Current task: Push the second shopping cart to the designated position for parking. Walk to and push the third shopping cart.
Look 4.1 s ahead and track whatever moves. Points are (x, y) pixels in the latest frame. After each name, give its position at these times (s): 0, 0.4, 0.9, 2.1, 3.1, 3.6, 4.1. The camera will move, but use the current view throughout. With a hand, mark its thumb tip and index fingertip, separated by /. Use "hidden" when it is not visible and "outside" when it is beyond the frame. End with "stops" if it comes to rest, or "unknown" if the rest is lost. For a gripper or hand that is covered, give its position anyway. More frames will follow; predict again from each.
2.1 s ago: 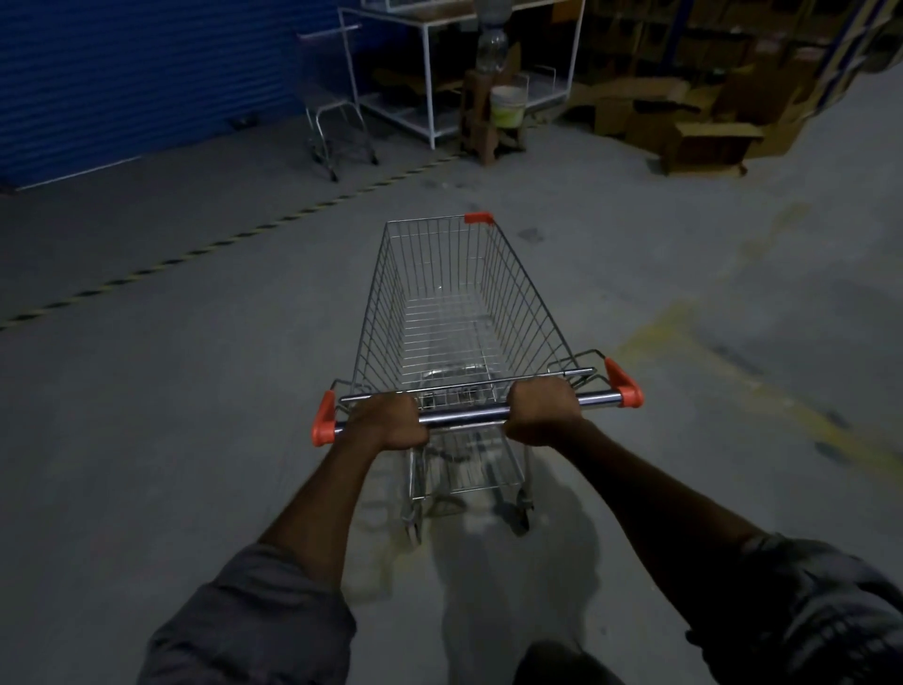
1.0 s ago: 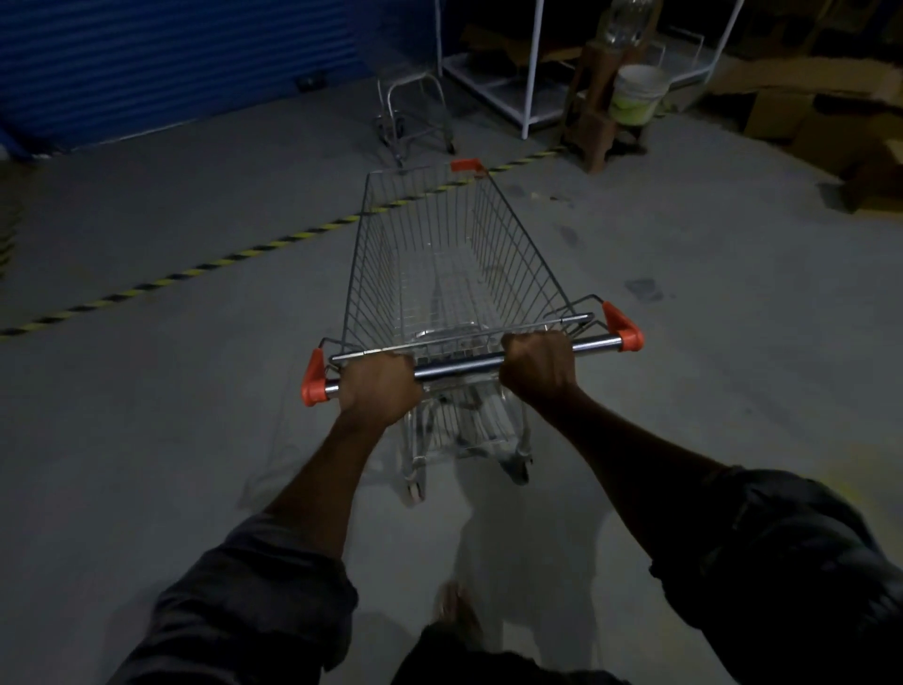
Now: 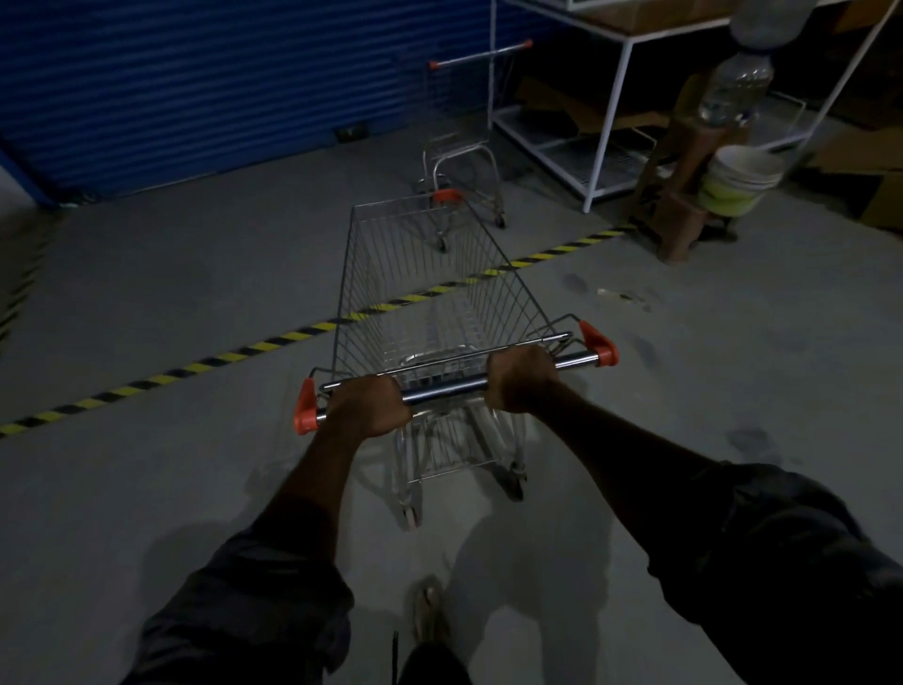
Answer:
wire shopping cart with one red front corner: (430, 319) (401, 266) (373, 219) (354, 135) stops
left hand: (404, 411)/(392, 405) (379, 313)/(365, 318) (351, 218)/(346, 205) (325, 126)/(321, 111) (361, 109)/(368, 88) (424, 128)/(436, 108) (483, 166)/(507, 143)
right hand: (495, 388)/(506, 383) (446, 283)/(454, 283) (403, 205)/(408, 199) (358, 116)/(363, 107) (384, 119)/(403, 104) (436, 140)/(464, 128) (489, 181)/(524, 174)

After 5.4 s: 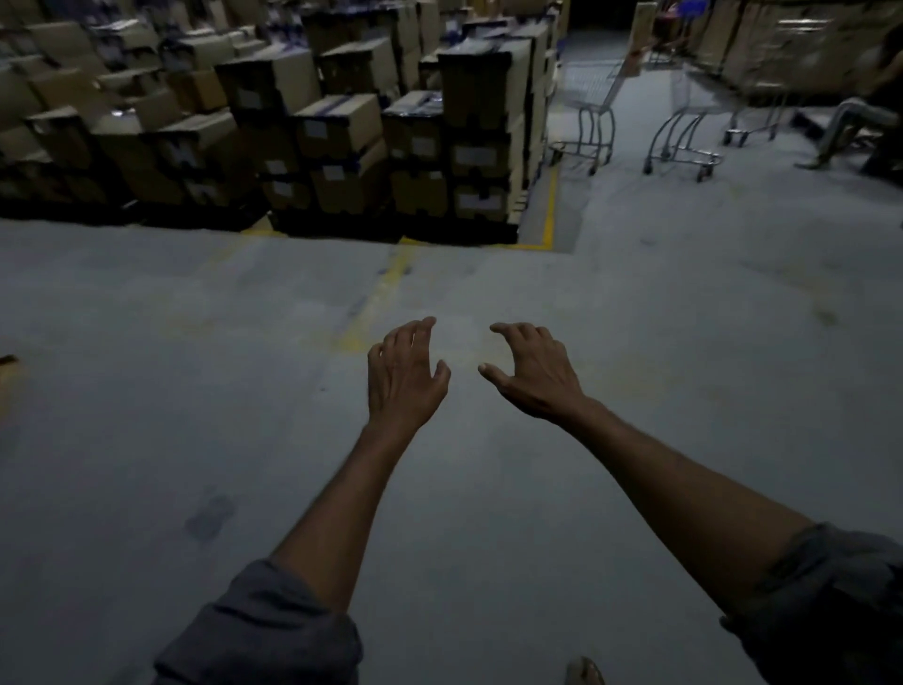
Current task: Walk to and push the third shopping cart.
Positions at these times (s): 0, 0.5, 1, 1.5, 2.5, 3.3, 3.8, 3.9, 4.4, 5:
left hand: (441, 367)/(429, 323) (578, 257)/(573, 217) (633, 152)/(623, 136) (635, 117)/(630, 101) (630, 64)/(632, 51) (650, 53)/(646, 54) (647, 44)/(648, 39) (651, 38)/(650, 34) (661, 20)/(656, 27) (649, 25)/(645, 25)
right hand: (484, 364)/(496, 327) (624, 252)/(638, 221) (651, 148)/(656, 147) (653, 118)/(665, 107) (643, 61)/(650, 53) (661, 49)/(664, 50) (658, 40)/(663, 37) (660, 34)/(664, 32) (667, 19)/(664, 27) (656, 22)/(657, 21)

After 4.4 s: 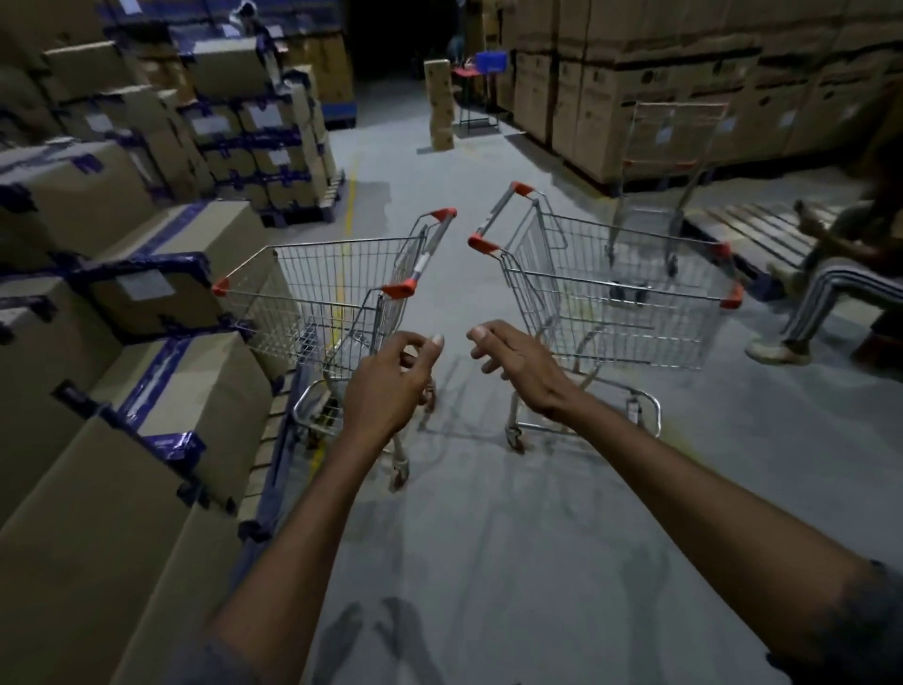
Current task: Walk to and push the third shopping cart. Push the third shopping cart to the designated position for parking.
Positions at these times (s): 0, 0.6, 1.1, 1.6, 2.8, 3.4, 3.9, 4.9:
wire shopping cart with two red front corners: (600, 308) (600, 308) (600, 308) (617, 302) (642, 312) (664, 310) (666, 316) (685, 354)
left hand: (439, 333)/(428, 342) (410, 234)/(400, 231) (425, 241)/(414, 235) (472, 239)/(476, 223) (552, 282)/(569, 262) (600, 286)/(610, 249) (631, 307)/(629, 278) (756, 398)/(743, 380)
right hand: (473, 327)/(470, 339) (432, 225)/(439, 216) (442, 238)/(438, 222) (478, 238)/(488, 235) (555, 284)/(576, 284) (615, 271)/(648, 256) (646, 286)/(671, 308) (812, 410)/(819, 398)

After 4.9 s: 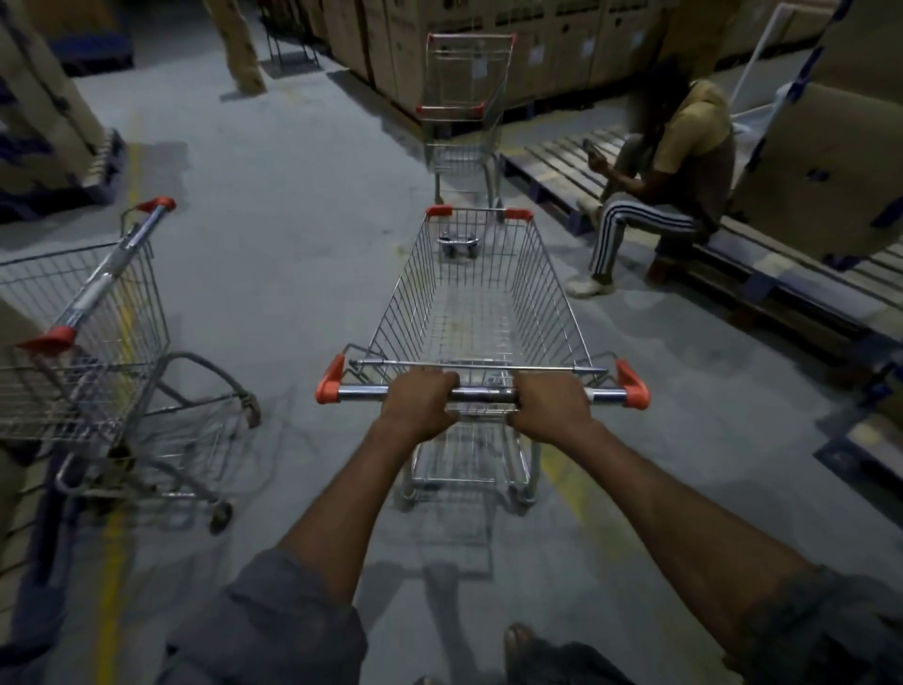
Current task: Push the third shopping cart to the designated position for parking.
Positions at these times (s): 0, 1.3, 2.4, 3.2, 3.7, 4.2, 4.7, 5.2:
wire shopping cart with two red front corners: (476, 325) outside hidden hidden hidden hidden hidden hidden
left hand: (460, 414)/(450, 393) outside unknown
right hand: (514, 415)/(524, 396) outside unknown

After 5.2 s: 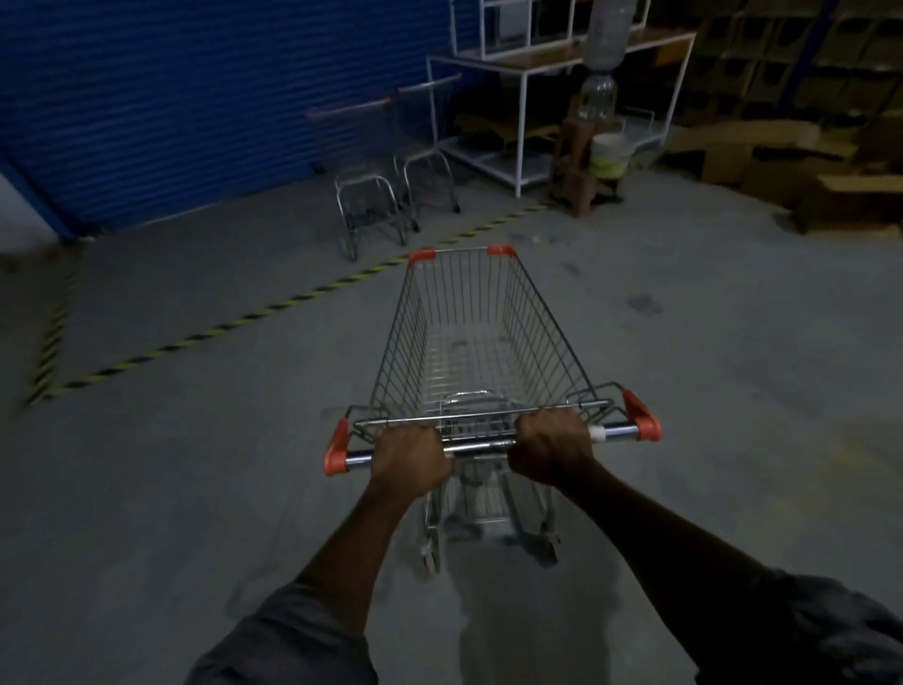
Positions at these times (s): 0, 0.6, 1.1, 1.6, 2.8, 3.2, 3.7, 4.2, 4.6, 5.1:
wire shopping cart with two red front corners: (473, 367) (412, 242) (356, 192) (317, 160) (253, 120) (245, 114) (235, 103) (235, 99) (231, 91) (241, 98)
left hand: (438, 454)/(423, 452) (423, 315)/(406, 320) (367, 257)/(354, 238) (326, 211)/(319, 213) (262, 161)/(256, 163) (250, 151)/(246, 154) (238, 138)/(235, 141) (240, 137)/(239, 134) (251, 127)/(252, 120) (298, 121)/(303, 113)
right hand: (521, 444)/(527, 445) (465, 291)/(471, 293) (391, 238)/(401, 238) (354, 198)/(360, 199) (285, 150)/(290, 150) (267, 142)/(273, 144) (255, 132)/(260, 132) (260, 125)/(264, 126) (272, 129)/(277, 119) (309, 125)/(317, 120)

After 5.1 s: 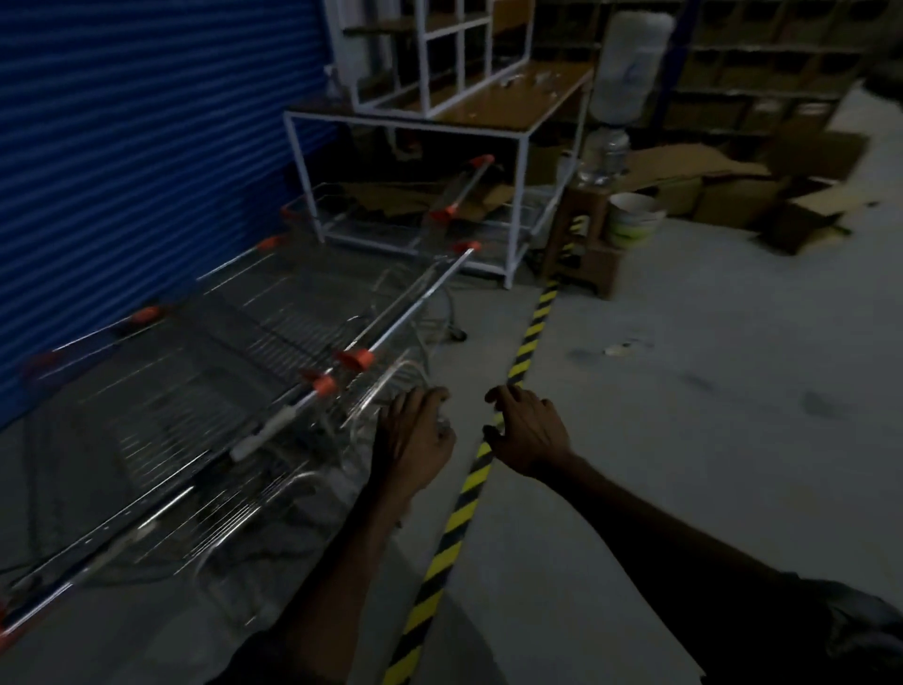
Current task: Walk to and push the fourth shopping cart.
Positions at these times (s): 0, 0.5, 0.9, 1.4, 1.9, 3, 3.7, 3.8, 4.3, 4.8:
left hand: (448, 433)/(445, 399) outside outside outside unknown
right hand: (484, 427)/(490, 398) outside outside outside unknown

